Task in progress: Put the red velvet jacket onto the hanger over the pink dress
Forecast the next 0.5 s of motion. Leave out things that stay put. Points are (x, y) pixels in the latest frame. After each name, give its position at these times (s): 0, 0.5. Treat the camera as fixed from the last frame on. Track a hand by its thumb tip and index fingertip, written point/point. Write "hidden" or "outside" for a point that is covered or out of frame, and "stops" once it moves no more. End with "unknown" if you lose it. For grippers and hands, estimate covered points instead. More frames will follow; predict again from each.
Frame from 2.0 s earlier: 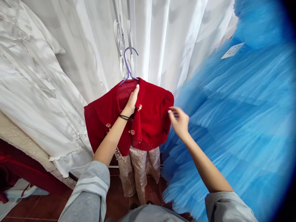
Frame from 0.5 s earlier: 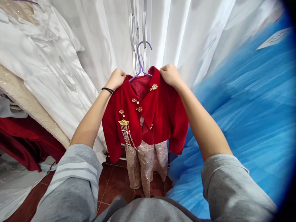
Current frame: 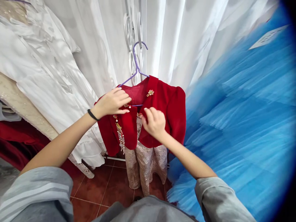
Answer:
left hand: (127, 104)/(129, 99) (137, 91)/(136, 87)
right hand: (146, 112)/(145, 105) (124, 117)/(122, 110)

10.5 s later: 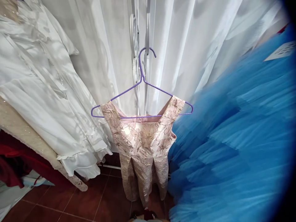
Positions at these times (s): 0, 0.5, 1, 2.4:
red velvet jacket: hidden hidden (151, 190) (95, 211)

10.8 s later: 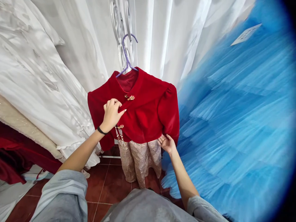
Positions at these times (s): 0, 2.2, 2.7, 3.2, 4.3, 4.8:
red velvet jacket: (136, 111) (169, 140) hidden hidden hidden hidden
pink brocade dress: (140, 157) (140, 157) (136, 135) (134, 129) hidden hidden
purple wire hanger: (128, 68) (128, 68) (128, 68) (131, 80) stops
right hand: (166, 135)/(161, 136) (173, 125)/(172, 127) unknown

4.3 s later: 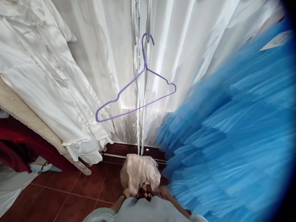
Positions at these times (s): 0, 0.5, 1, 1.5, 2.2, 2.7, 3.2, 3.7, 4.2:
pink brocade dress: hidden hidden (138, 178) (130, 157) (142, 141) (155, 134) (151, 136) (143, 138) (143, 138)

